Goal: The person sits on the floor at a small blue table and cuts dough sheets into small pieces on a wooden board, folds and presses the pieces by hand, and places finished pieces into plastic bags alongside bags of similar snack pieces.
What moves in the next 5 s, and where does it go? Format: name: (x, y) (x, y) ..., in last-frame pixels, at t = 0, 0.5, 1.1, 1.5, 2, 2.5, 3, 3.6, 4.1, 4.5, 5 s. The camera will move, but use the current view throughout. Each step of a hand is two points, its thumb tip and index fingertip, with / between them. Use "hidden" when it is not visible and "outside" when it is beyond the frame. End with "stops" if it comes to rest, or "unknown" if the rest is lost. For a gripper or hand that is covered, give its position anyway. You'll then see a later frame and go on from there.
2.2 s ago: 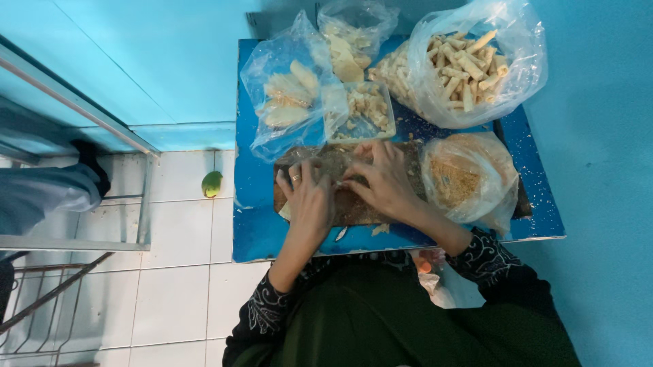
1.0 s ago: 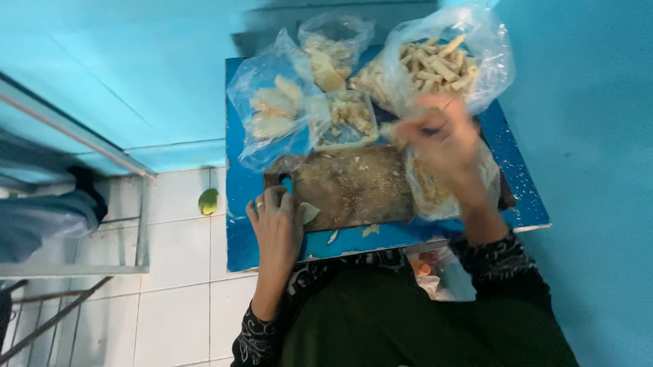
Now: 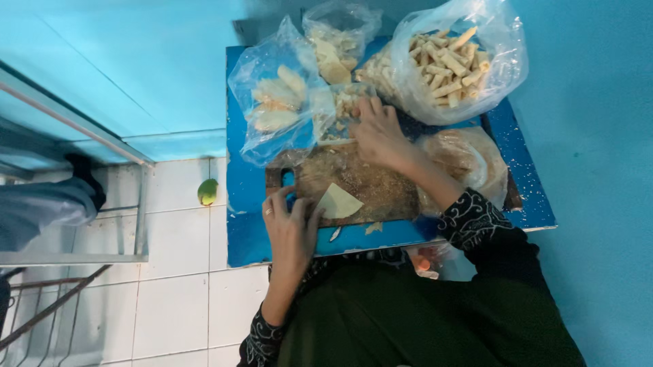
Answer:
left hand: (316, 210)/(307, 201) (322, 209)/(315, 206) (327, 210)/(320, 202) (331, 213)/(325, 194) (320, 211)/(317, 198) (316, 205)/(317, 193) (331, 209)/(328, 190) (334, 207)/(331, 193) (335, 206)/(333, 197) (333, 213)/(330, 206) (329, 210)/(324, 204)
right hand: (363, 139)/(360, 139) (351, 190)/(336, 181) (445, 183)/(432, 164) (447, 204)/(440, 172) (402, 182)/(405, 165) (361, 202)/(362, 186) (355, 206)/(363, 190) (354, 209)/(361, 198) (354, 207)/(355, 198) (347, 214)/(344, 204) (345, 209)/(347, 204)

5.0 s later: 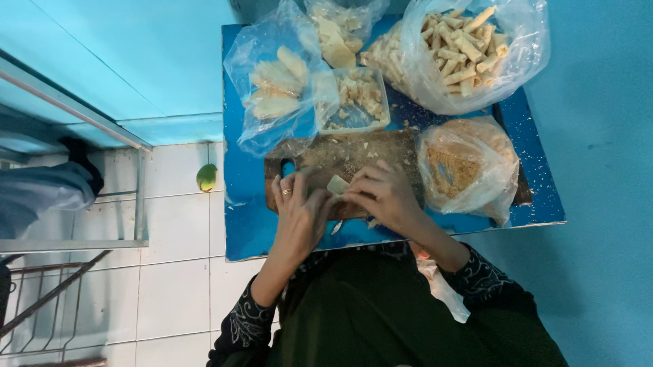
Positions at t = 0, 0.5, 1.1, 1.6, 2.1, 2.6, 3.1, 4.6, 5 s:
thin dough wrapper: (338, 187) (339, 187) (337, 184) (337, 183) (344, 185) (345, 187) (340, 188) (338, 195) (357, 167)
left hand: (330, 202)/(325, 195) (330, 202)/(327, 194) (329, 189)/(321, 184) (332, 195)/(331, 186) (337, 194)/(337, 184) (337, 196)/(338, 185) (332, 200)/(333, 188) (336, 199)/(330, 196) (333, 196)/(325, 185)
right hand: (346, 201)/(350, 195) (348, 200)/(349, 189) (343, 193)/(348, 188) (344, 188)/(351, 184) (383, 135)/(378, 127) (364, 176)/(341, 178) (351, 198)/(349, 186) (340, 204)/(342, 195) (364, 174)/(359, 160)

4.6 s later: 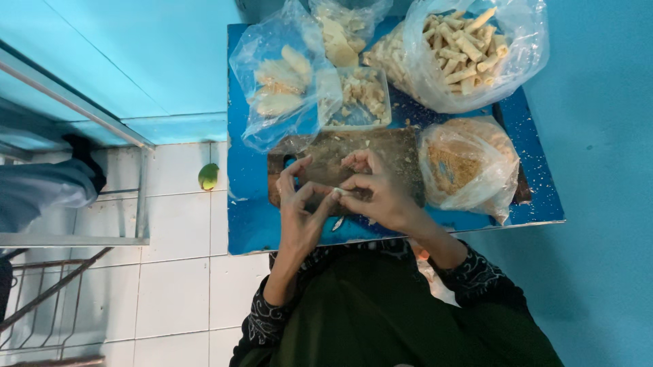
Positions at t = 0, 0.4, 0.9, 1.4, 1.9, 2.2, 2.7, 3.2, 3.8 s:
thin dough wrapper: (340, 192) (359, 164) hidden hidden hidden hidden hidden hidden hidden
clear plastic bag of dough sheets: (281, 79) (281, 79) (281, 79) (280, 61) (293, 57) (291, 58) (282, 83) stops
stack of triangular dough sheets: (279, 104) (279, 104) (279, 104) (286, 88) (308, 100) (335, 157) (369, 179) (359, 166) (344, 182)
left hand: (338, 195)/(332, 193) (335, 193)/(327, 182) (265, 129)/(234, 94) (260, 99)/(253, 67) (257, 88)/(250, 49) (254, 95)/(261, 54) (241, 107)/(238, 72) (339, 199)/(348, 187) (340, 199)/(347, 184)
right hand: (342, 201)/(344, 192) (366, 171)/(361, 157) (348, 140)/(330, 135) (272, 94)/(255, 83) (308, 80)/(302, 85) (339, 151)/(329, 145) (371, 176)/(372, 159) (384, 173)/(380, 162) (367, 189)/(360, 182)

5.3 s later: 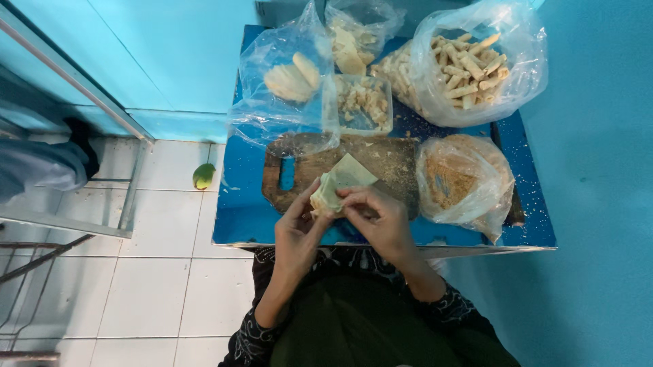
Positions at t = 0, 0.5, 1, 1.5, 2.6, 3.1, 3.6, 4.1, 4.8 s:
stack of triangular dough sheets: (326, 197) (328, 195) (280, 200) (263, 201) (256, 200) stops
thin dough wrapper: hidden hidden (394, 163) (368, 177) (367, 178) (346, 179) (355, 179) stops
thin dough wrapper: hidden hidden hidden hidden (332, 191) (304, 189) (347, 203) (347, 187) (357, 193)
left hand: (330, 212)/(318, 180) (327, 210)/(318, 182) (267, 206)/(259, 185) (243, 205)/(236, 183) (318, 195)/(325, 193) (295, 194)/(294, 185) (336, 207)/(332, 193) (336, 205)/(338, 191) (333, 214)/(348, 189)
right hand: (348, 211)/(346, 202) (344, 211)/(343, 201) (408, 168)/(405, 165) (381, 176)/(378, 172) (385, 179)/(383, 176) (355, 201)/(349, 189) (355, 204)/(356, 172) (352, 194)/(354, 153) (454, 186)/(441, 168)

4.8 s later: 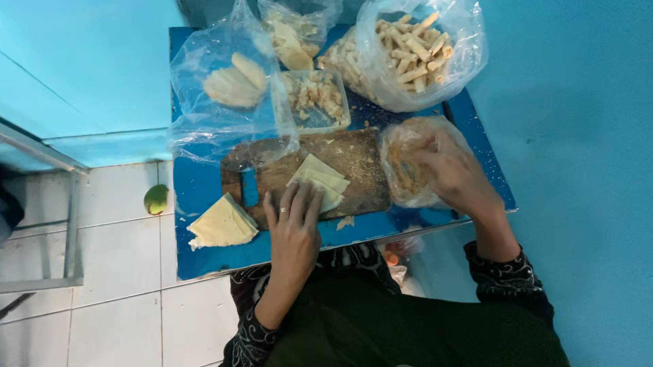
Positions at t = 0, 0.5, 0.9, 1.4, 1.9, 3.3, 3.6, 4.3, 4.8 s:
right hand: (419, 168)/(404, 153) (347, 121)/(336, 102) (351, 118)/(341, 117) (352, 120)/(341, 118) (342, 121)/(337, 121) (337, 108)/(323, 105) (346, 124)/(324, 116) (331, 136)/(331, 124) (340, 128)/(338, 125)

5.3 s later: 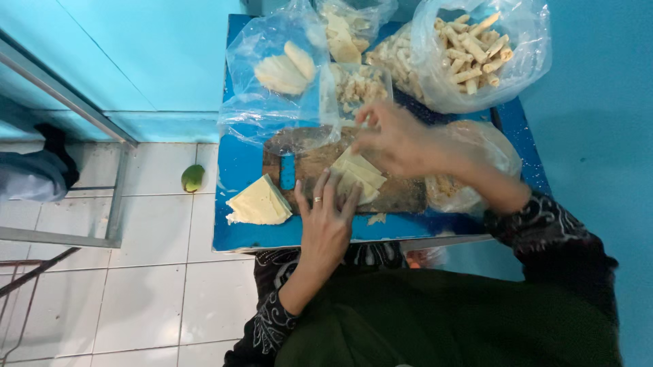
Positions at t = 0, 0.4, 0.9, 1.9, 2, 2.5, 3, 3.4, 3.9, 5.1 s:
left hand: (344, 208)/(355, 182) (344, 205)/(357, 182) (345, 205)/(354, 182) (342, 204)/(343, 187) (341, 203)/(343, 188) (340, 197)/(338, 181) (335, 200)/(337, 188) (320, 204)/(314, 191) (327, 202)/(324, 199) (343, 193)/(341, 178)
right hand: (379, 155)/(360, 150) (376, 171)/(347, 167) (401, 131)/(363, 123) (370, 177)/(349, 167) (368, 185)/(346, 171) (384, 164)/(344, 167) (426, 150)/(400, 122) (461, 184)/(431, 144) (450, 186)/(450, 166) (363, 193)/(368, 186)

